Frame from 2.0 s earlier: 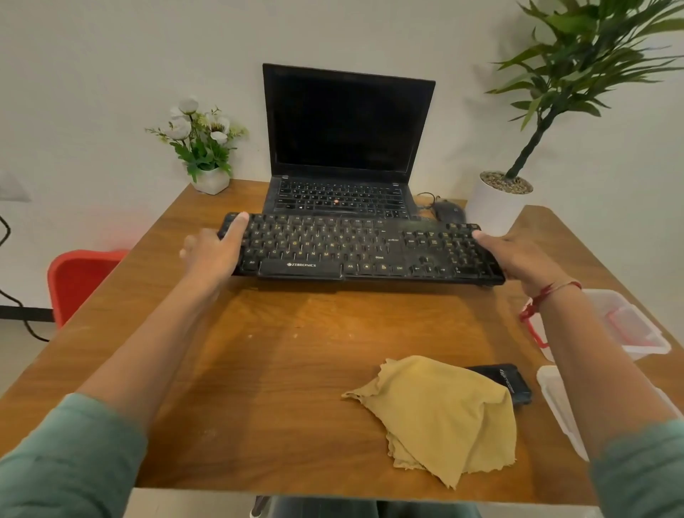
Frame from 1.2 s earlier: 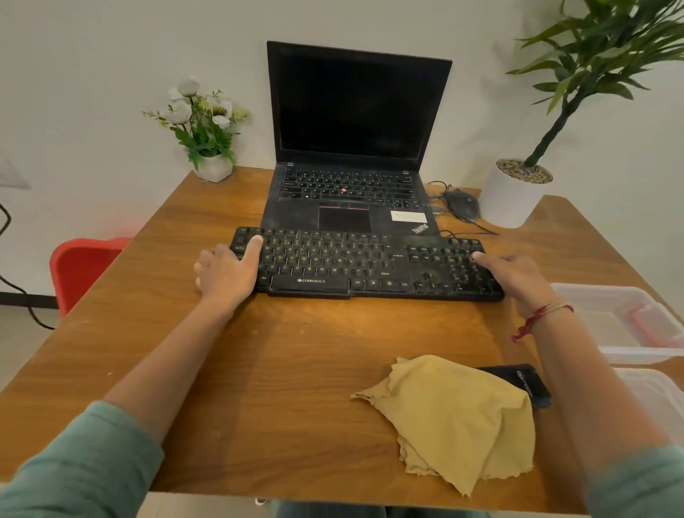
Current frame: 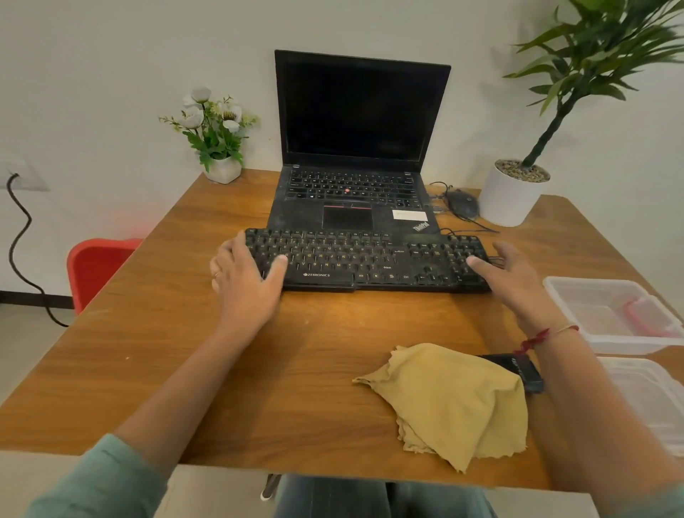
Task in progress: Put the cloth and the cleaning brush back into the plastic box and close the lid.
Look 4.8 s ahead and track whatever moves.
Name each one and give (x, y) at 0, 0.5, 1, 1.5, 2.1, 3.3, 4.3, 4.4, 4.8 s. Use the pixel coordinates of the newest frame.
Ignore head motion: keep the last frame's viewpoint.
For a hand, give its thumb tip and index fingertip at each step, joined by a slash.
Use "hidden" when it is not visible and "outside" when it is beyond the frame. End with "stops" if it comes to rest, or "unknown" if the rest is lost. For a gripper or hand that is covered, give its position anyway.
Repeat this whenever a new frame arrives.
yellow cloth: (452, 403) (452, 403) (466, 401) (465, 403) (432, 368) (433, 362) (430, 357) (422, 350) (438, 319)
left hand: (278, 253)/(240, 230) (450, 377)/(437, 331) (485, 430)/(457, 358) (447, 372)/(449, 365) (424, 282)/(418, 318) (390, 396)/(411, 338) (412, 354)/(405, 341) (398, 346)/(401, 340) (465, 407)/(473, 366)
right hand: (469, 255)/(488, 241) (473, 340)/(469, 319) (505, 429)/(473, 357) (470, 361)/(466, 370) (484, 335)/(460, 334) (459, 337)/(474, 345) (443, 373)/(466, 373) (442, 354)/(457, 360) (463, 296)/(450, 279)

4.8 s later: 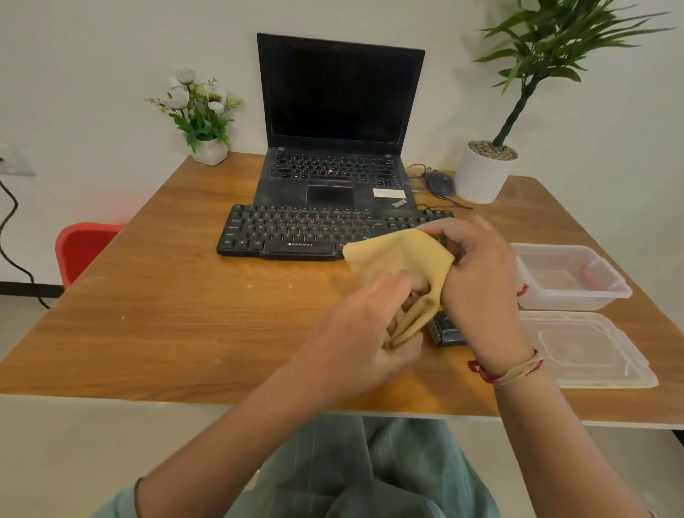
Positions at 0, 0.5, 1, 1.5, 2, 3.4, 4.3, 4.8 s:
yellow cloth: (406, 272) (426, 287) (387, 292) (353, 282) (345, 283) (499, 264) (568, 267) (550, 274)
left hand: (422, 335)/(428, 299) (384, 284)/(373, 291) (361, 257)/(370, 266) (344, 260)/(338, 247) (330, 258)/(327, 248) (493, 254)/(463, 224) (539, 273)/(536, 243) (530, 266)/(531, 255)
right hand: (424, 246)/(411, 230) (414, 250)/(401, 225) (407, 267)/(399, 212) (408, 268)/(414, 228) (390, 280)/(394, 245) (538, 253)/(545, 240) (593, 261)/(580, 265) (569, 272)/(557, 279)

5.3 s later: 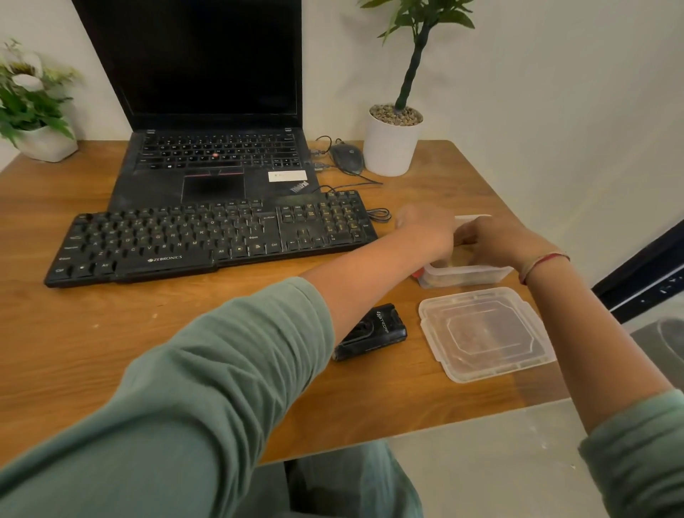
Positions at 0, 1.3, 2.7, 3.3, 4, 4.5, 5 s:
yellow cloth: (460, 256) (454, 239) (454, 239) (454, 239) (454, 239) hidden hidden
black cleaning brush: (371, 331) (375, 303) (464, 250) stops
clear plastic lid: (487, 333) (487, 333) (487, 333) (487, 333) (517, 304) (466, 235) (468, 243)
left hand: (438, 255)/(435, 239) (367, 337)/(354, 292) (458, 260)/(441, 241) (442, 323)/(456, 301) (442, 309)/(441, 304) (424, 227)/(414, 220) (436, 246)/(410, 231)
right hand: (463, 268)/(444, 242) (362, 338)/(355, 289) (485, 229)/(482, 217) (542, 271)/(539, 273) (562, 264)/(541, 272) (511, 226)/(501, 230) (514, 240)/(504, 242)

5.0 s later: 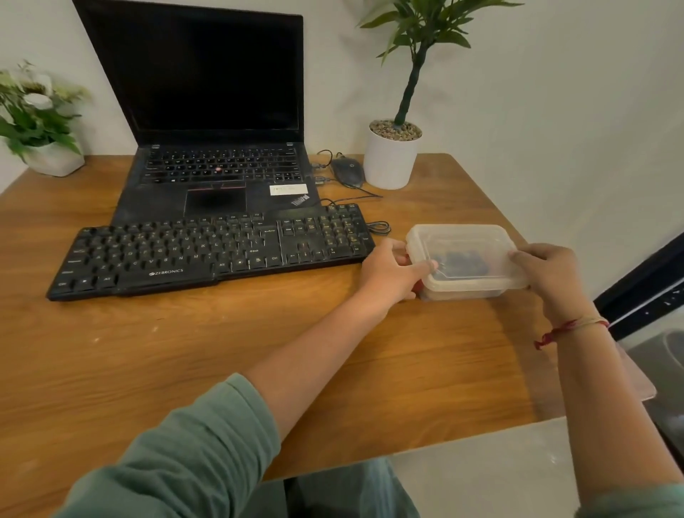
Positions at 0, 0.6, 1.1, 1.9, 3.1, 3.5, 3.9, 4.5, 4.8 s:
left hand: (436, 259)/(410, 244) (436, 257)/(407, 259) (435, 260)/(427, 271) (424, 259)/(405, 248) (471, 283)/(407, 233) (436, 268)/(410, 242) (442, 262)/(415, 241) (445, 264)/(414, 222) (445, 287)/(445, 281)
right hand: (513, 253)/(503, 255) (501, 253)/(505, 262) (505, 248)/(504, 250) (501, 252)/(498, 250) (508, 223)/(490, 231) (494, 241)/(494, 241) (495, 242)/(485, 236) (509, 240)/(511, 226) (492, 252)/(491, 270)

